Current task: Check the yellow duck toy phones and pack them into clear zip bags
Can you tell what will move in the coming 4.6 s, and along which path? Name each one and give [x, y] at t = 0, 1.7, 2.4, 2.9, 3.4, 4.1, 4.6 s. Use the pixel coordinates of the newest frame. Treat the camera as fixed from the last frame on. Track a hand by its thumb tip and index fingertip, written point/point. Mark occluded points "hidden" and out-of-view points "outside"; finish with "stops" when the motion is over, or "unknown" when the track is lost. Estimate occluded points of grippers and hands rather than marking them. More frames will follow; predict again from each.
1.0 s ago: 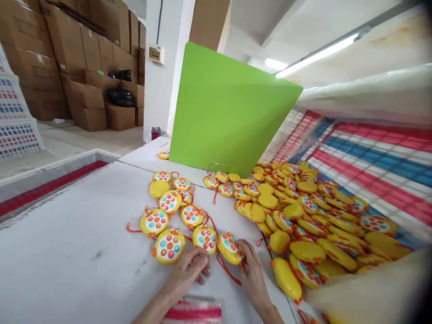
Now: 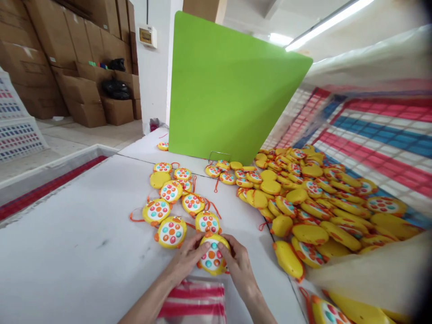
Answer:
yellow duck toy phone: [213, 255] [193, 217] stops
yellow duck toy phone: [227, 178] [226, 186] [216, 247] [219, 255] [219, 258] [221, 259] [225, 220]
left hand: [210, 242]/[213, 233] [208, 238]/[212, 243] [214, 249]/[210, 229] [216, 257]/[214, 236] [216, 255]/[214, 239] [221, 264]/[221, 242] [214, 245]/[214, 242]
right hand: [219, 243]/[215, 237] [228, 190]/[226, 190] [241, 255]/[241, 243] [231, 259]/[228, 242] [232, 260]/[227, 244] [216, 253]/[221, 243] [235, 211]/[227, 214]

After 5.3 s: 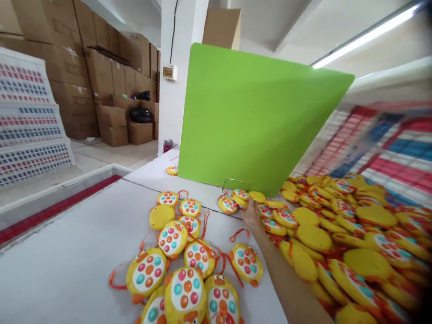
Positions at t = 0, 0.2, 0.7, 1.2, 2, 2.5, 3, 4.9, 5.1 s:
yellow duck toy phone: [241, 197] [241, 199] outside outside outside outside outside [230, 234] [230, 234]
yellow duck toy phone: [227, 204] [227, 204] [227, 204] [227, 204] [227, 204] [227, 204] [227, 204] outside outside
right hand: [240, 205]/[246, 197] [243, 205]/[243, 200] outside outside outside outside outside unknown

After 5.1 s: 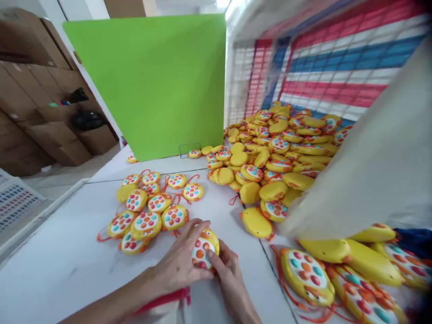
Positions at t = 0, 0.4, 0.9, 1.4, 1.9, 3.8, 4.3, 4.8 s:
yellow duck toy phone: [205, 249] [195, 258] [187, 266] [157, 196] stops
yellow duck toy phone: [257, 223] [257, 223] [257, 223] [257, 223] [256, 215] [179, 198] stops
yellow duck toy phone: [308, 276] [308, 276] [308, 276] [308, 276] [308, 276] [308, 276] [315, 277] [228, 240]
left hand: [207, 271]/[208, 223] [199, 271]/[191, 229] [182, 256]/[182, 235] [187, 210]/[188, 196] [246, 219]/[252, 209] [171, 215]/[178, 211] [332, 292]/[320, 263] [241, 250]/[228, 226]
right hand: [209, 247]/[204, 236] [206, 256]/[198, 248] [199, 259]/[191, 250] [198, 255]/[194, 252] [198, 255]/[199, 267] [205, 248]/[196, 250] [196, 255]/[192, 253] [207, 250]/[204, 253]

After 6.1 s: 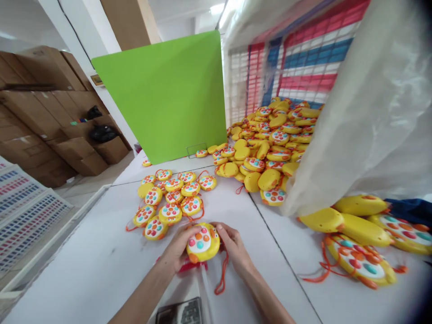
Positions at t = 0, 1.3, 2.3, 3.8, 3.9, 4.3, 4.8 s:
yellow duck toy phone: [203, 242] [184, 164] stops
yellow duck toy phone: [321, 220] [321, 220] [236, 207] [189, 178] stops
yellow duck toy phone: [359, 259] [359, 259] [359, 259] [359, 259] [359, 259] [365, 262] [251, 223]
yellow duck toy phone: [363, 230] [363, 230] [363, 230] [363, 230] [363, 230] [363, 230] [275, 221]
right hand: [218, 224]/[209, 226] [207, 242]/[204, 233] [221, 217]/[216, 226] [215, 220]/[210, 229] [203, 229]/[204, 228] unknown

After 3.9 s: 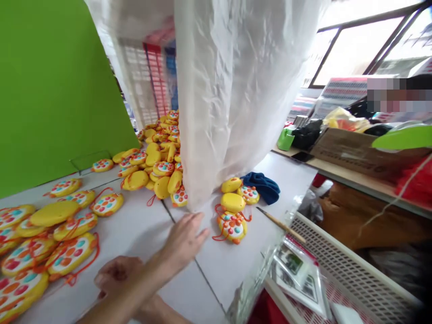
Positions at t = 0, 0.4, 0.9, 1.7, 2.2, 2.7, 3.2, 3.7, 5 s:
yellow duck toy phone: [232, 226] [234, 226] [144, 247] [76, 302] [74, 305] [74, 308] [19, 270] outside outside
yellow duck toy phone: [232, 202] [232, 202] [172, 229] [137, 244] [137, 244] [137, 244] [137, 244] [140, 236] outside
left hand: [204, 227]/[202, 213] [235, 223]/[222, 209] [147, 242]/[143, 231] [54, 301]/[69, 277] [54, 316]/[62, 283] [59, 312]/[72, 287] [11, 277]/[15, 272] [145, 248]/[152, 222] unknown

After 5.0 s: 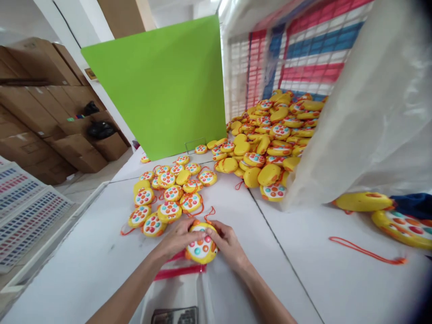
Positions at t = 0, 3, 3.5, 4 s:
yellow duck toy phone: [405, 228] [405, 228] [395, 227] [237, 208]

